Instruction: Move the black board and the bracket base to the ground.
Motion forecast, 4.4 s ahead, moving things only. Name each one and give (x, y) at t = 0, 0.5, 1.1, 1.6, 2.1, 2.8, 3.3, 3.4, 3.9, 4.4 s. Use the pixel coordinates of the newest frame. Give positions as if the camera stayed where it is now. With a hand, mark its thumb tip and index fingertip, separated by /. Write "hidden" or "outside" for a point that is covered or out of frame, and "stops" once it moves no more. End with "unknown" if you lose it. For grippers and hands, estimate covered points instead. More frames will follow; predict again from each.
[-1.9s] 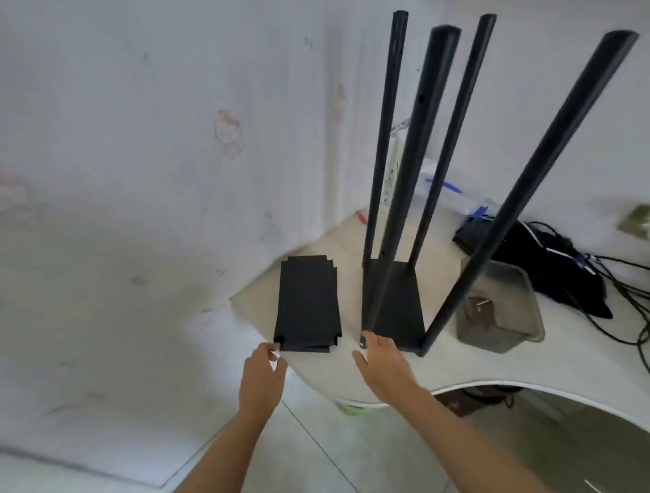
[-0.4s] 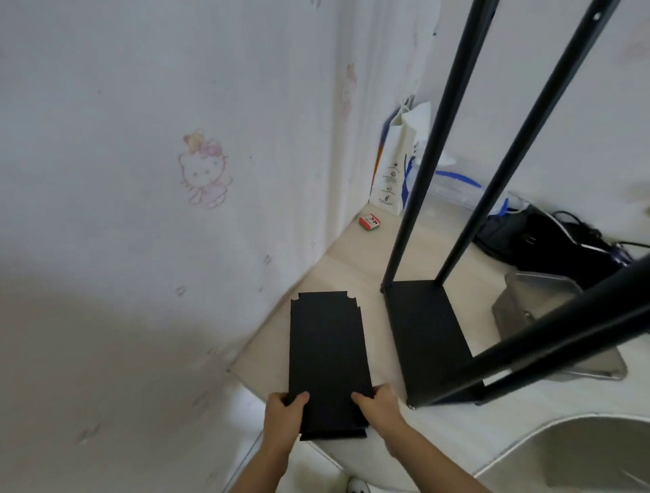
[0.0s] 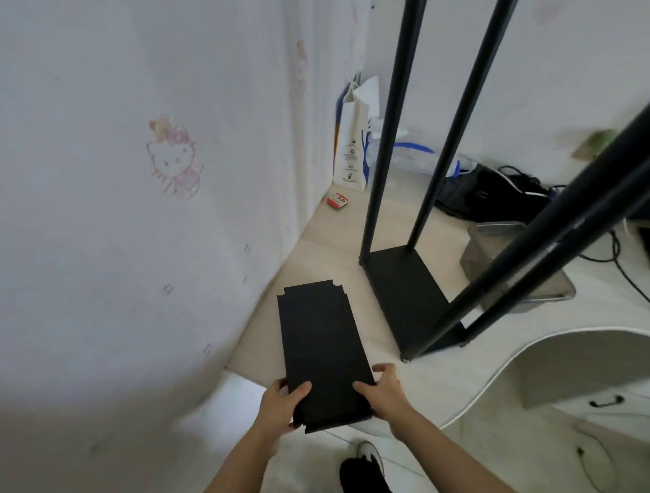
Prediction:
stack of black notched boards: (322, 355) (345, 422) outside outside outside outside outside outside outside outside
left hand: (310, 384)/(297, 383) (324, 470)/(312, 443) outside outside outside outside outside outside outside outside
right hand: (354, 386)/(371, 372) (386, 443)/(399, 444) outside outside outside outside outside outside outside outside

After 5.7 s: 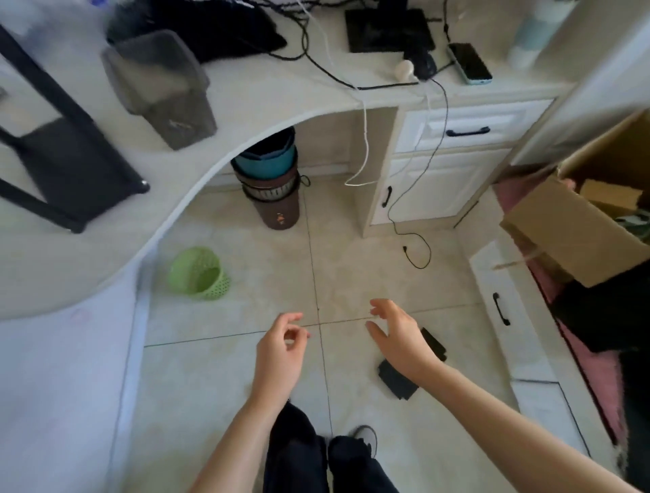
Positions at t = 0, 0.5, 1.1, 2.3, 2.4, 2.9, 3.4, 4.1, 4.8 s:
black four-post bracket base: (76, 171) (76, 171) (76, 171) (60, 176) (64, 182) (65, 207) (101, 265) (339, 334) (435, 440)
left hand: (299, 334)/(304, 322) (85, 329)/(85, 310) outside outside outside unknown
right hand: (367, 321)/(370, 301) (165, 283)/(173, 261) outside outside outside outside unknown

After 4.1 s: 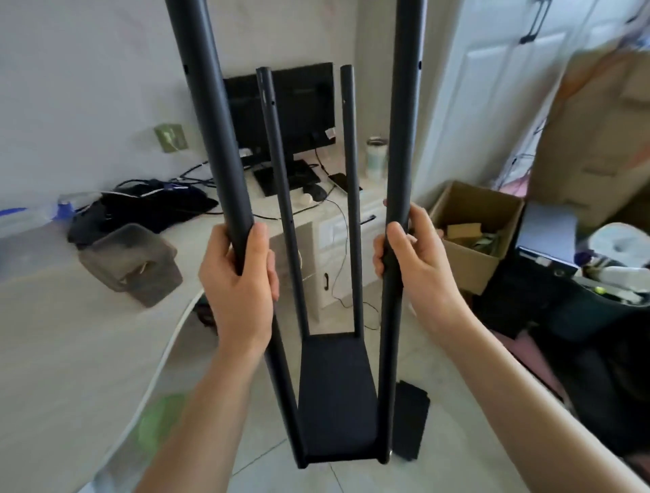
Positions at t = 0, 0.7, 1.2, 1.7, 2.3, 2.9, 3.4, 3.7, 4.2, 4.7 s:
black four-post bracket base: (339, 394) (459, 442) outside outside outside outside outside outside outside outside
left hand: (258, 220)/(260, 240) (508, 285)/(497, 305) (646, 429)/outside outside (583, 492)/(593, 487) outside outside outside outside outside
right hand: (390, 222)/(382, 205) (610, 359)/(632, 333) outside outside outside outside outside outside outside outside

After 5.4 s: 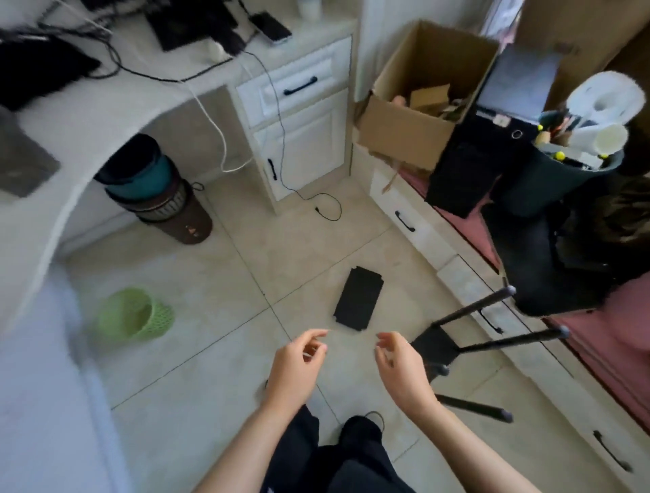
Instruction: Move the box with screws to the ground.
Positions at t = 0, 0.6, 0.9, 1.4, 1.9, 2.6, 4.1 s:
translucent plastic box of screws: (18, 158) (18, 158) (18, 158) (18, 158) (28, 154) (44, 172) (191, 212)
left hand: (322, 346)/(330, 335) (78, 335)/(77, 320) (12, 300)/(9, 285) outside outside outside (88, 147)/(79, 140)
right hand: (377, 345)/(376, 334) (171, 290)/(172, 284) (111, 249)/(113, 247) (27, 163)/(24, 168) outside (18, 143)/(10, 147) (205, 192)/(199, 188)

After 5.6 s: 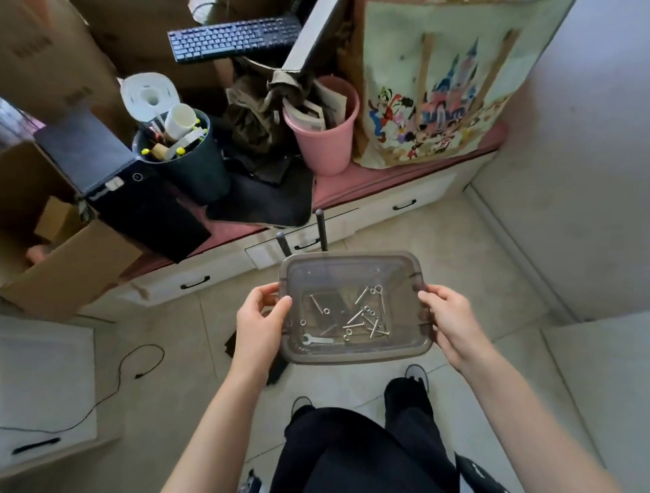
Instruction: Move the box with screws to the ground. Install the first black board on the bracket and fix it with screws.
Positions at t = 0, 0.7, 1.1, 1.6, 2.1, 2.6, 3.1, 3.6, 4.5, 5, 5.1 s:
translucent plastic box of screws: (353, 308) (491, 274) (470, 284) (419, 307) (401, 309) (401, 311) (401, 309) (404, 289) stops
left hand: (284, 296)/(284, 286) (446, 285)/(442, 274) (432, 290)/(425, 282) (393, 310)/(390, 305) (385, 325)/(379, 322) (384, 318)/(378, 319) (384, 307)/(386, 305) (388, 292)/(391, 294) (371, 318)/(371, 313) (343, 343)/(339, 341) (330, 343)/(328, 346)
right hand: (418, 296)/(412, 287) (539, 248)/(530, 244) (507, 265)/(503, 263) (445, 293)/(445, 292) (418, 291)/(417, 289) (424, 298)/(431, 293) (414, 318)/(412, 313) (419, 290)/(420, 283) (406, 292)/(406, 284) (379, 311)/(376, 301) (374, 313)/(370, 300)

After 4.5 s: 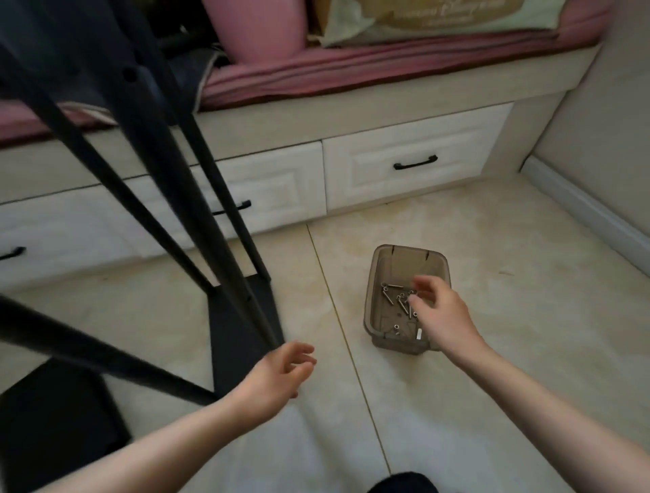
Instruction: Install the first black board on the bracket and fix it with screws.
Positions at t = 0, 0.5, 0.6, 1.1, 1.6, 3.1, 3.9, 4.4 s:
black four-post bracket base: (245, 335) (245, 335) (245, 335) (249, 338) (274, 345) (262, 360) (258, 350) (253, 333)
left hand: (309, 360)/(314, 347) (166, 424)/(169, 413) (108, 417)/(105, 427) (48, 304)/(43, 292) (148, 344)/(135, 329) outside (20, 291)/(8, 277) (36, 254)/(20, 238)
right hand: (411, 297)/(412, 279) (276, 294)/(281, 265) (243, 289)/(255, 252) (175, 280)/(219, 238) (259, 276)/(245, 197) (231, 299)/(227, 254) (258, 205)/(256, 164) (231, 169)/(229, 141)

